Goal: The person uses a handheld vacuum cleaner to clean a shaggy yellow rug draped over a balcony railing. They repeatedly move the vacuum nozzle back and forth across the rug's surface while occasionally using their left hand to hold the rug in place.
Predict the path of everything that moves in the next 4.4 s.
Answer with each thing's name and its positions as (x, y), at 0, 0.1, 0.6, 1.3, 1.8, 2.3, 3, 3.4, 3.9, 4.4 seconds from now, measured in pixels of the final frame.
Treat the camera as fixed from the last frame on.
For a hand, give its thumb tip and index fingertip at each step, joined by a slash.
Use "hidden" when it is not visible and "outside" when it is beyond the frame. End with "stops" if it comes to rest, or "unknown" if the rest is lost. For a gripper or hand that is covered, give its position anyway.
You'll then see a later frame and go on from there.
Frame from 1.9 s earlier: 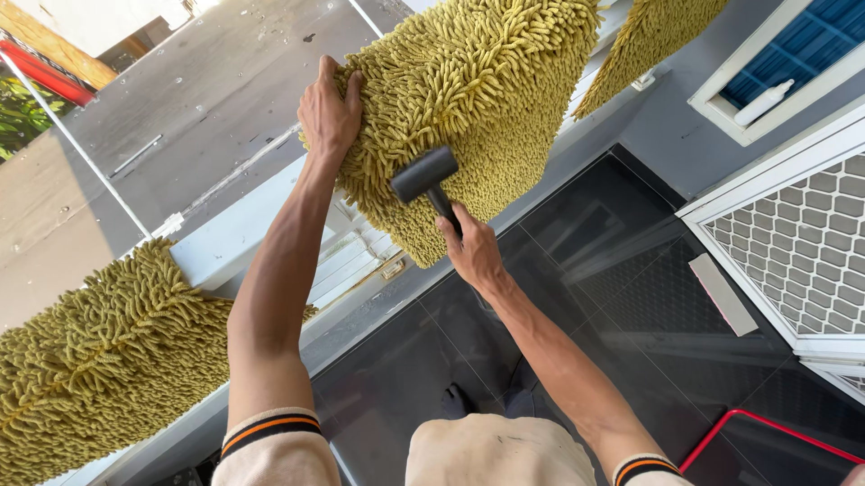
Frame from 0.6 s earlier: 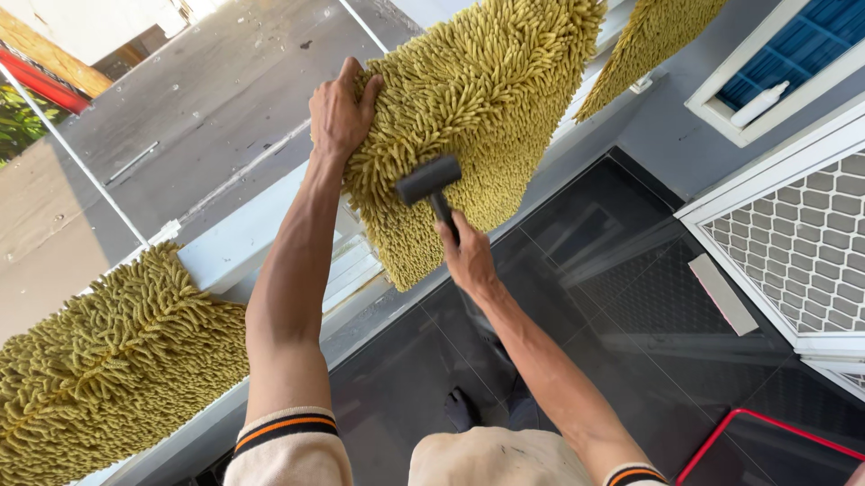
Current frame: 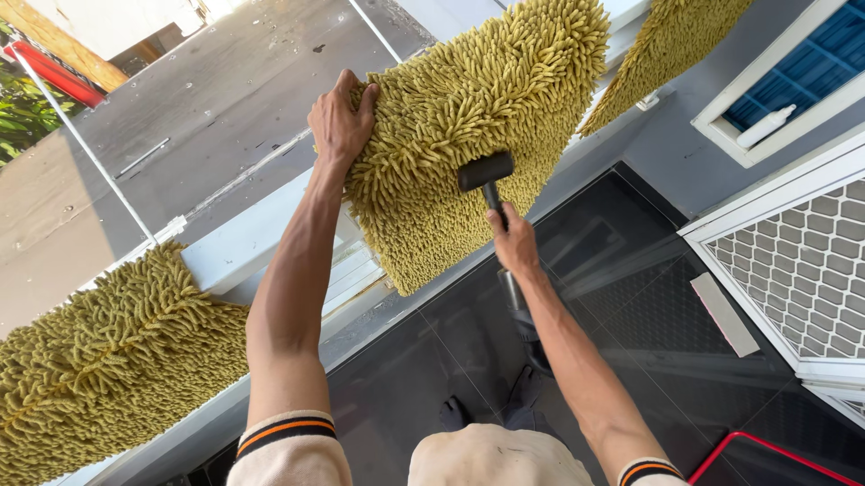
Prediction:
black handheld vacuum cleaner: (508, 257) (528, 234) (581, 130) (599, 98) (488, 215) (516, 232) (516, 200) (517, 196) (528, 220) (559, 186)
shaggy yellow rug: (466, 139) (470, 137) (474, 128) (473, 131) (469, 133) (470, 136) (470, 129) (467, 134) (467, 133) (471, 119)
left hand: (375, 84)/(356, 92) (377, 85)/(358, 92) (386, 86)/(368, 95) (376, 90)/(357, 101) (369, 86)/(350, 98) (370, 81)/(352, 91) (378, 103)/(368, 86) (476, 67)/(436, 59) (462, 53)/(438, 56) (461, 26)/(442, 40)
right hand: (490, 209)/(491, 213) (519, 183)/(519, 191) (602, 70)/(592, 70) (597, 34)/(594, 40) (455, 171)/(457, 174) (494, 195)/(498, 202) (491, 162)/(495, 167) (492, 162)/(495, 163) (506, 194)/(508, 198) (538, 149)/(541, 154)

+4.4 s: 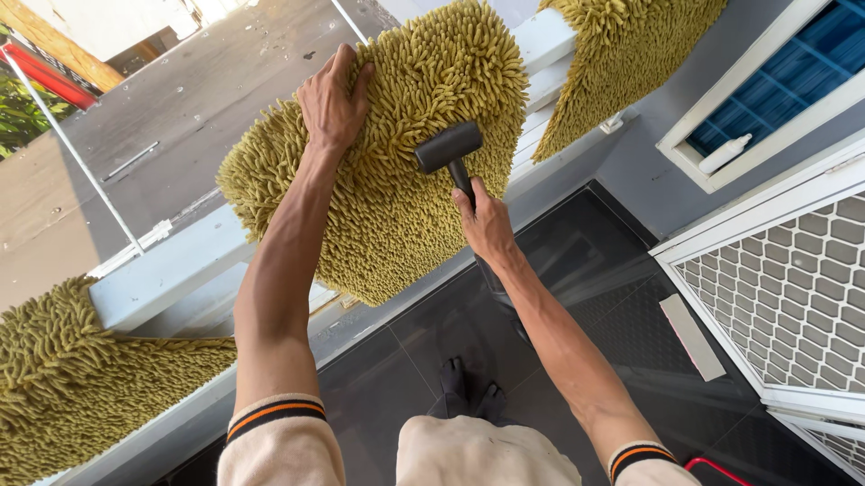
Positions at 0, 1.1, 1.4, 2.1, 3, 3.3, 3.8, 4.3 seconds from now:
black handheld vacuum cleaner: (478, 229) (463, 204) (484, 233) (526, 157) (508, 173) (496, 217) (505, 196) (526, 204)
left hand: (368, 62)/(350, 76) (367, 54)/(352, 58) (375, 60)/(361, 65) (381, 70)/(371, 66) (392, 60)/(377, 62) stops
right hand: (453, 191)/(462, 194) (438, 167)/(447, 171) (464, 198)/(469, 201) (509, 108)/(508, 109) (479, 139)/(484, 144) (467, 186)/(474, 188) (475, 153)/(481, 160) (501, 160)/(505, 169)

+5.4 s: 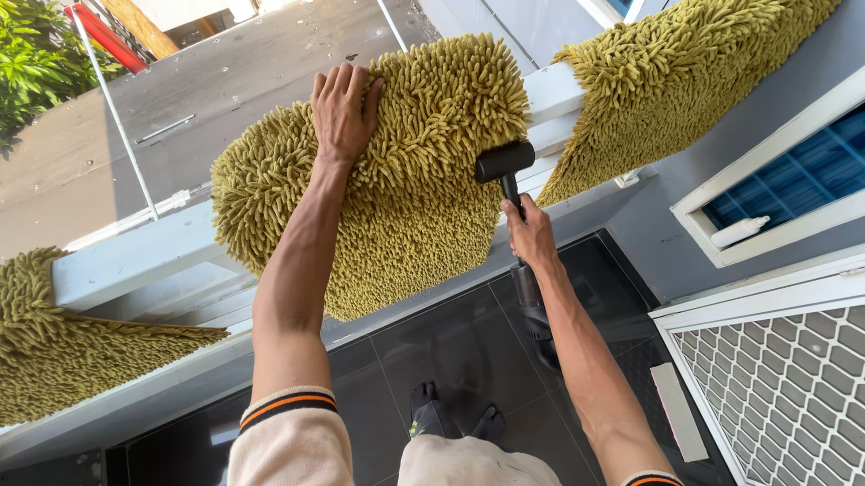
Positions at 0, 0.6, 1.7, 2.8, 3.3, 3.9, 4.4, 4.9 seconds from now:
black handheld vacuum cleaner: (523, 251) (526, 228) (508, 216) (475, 211) (472, 220) (463, 253) (462, 243) (467, 239)
shaggy yellow rug: (378, 175) (374, 178) (354, 170) (349, 172) (349, 168) (351, 172) (359, 184) (362, 184)
left hand: (377, 78)/(364, 82) (376, 80)/(361, 85) (375, 78)/(360, 76) (374, 75)/(360, 75) (374, 71)/(360, 73) (375, 69)/(362, 73) (325, 130)/(332, 88) (332, 114)/(346, 85)
right hand: (503, 201)/(507, 215) (502, 166)/(509, 176) (491, 144)/(497, 155) (451, 134)/(461, 148) (450, 149)/(462, 162) (439, 182)/(451, 192) (442, 167)/(457, 173) (446, 168)/(464, 173)

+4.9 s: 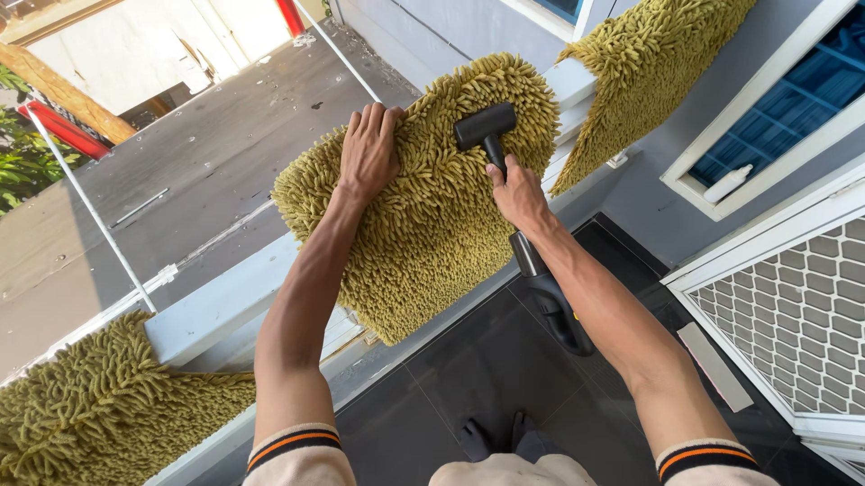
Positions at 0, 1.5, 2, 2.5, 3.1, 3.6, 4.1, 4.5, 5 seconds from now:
black handheld vacuum cleaner: (519, 227) (494, 223) (516, 267) (480, 240) (478, 237) (455, 230) (482, 261) (489, 284) (469, 273)
left hand: (383, 141)/(397, 113) (381, 125)/(390, 103) (382, 119)/(390, 101) (387, 119)/(391, 101) (334, 149)/(324, 143) (325, 142)/(317, 141) stops
right hand: (490, 168)/(502, 171) (456, 161)/(464, 167) (464, 206)/(476, 213) (443, 175)/(457, 181) (441, 171)/(454, 176) (413, 166)/(426, 166) (440, 201)/(454, 204) (451, 224)/(463, 230) (429, 213)/(440, 216)

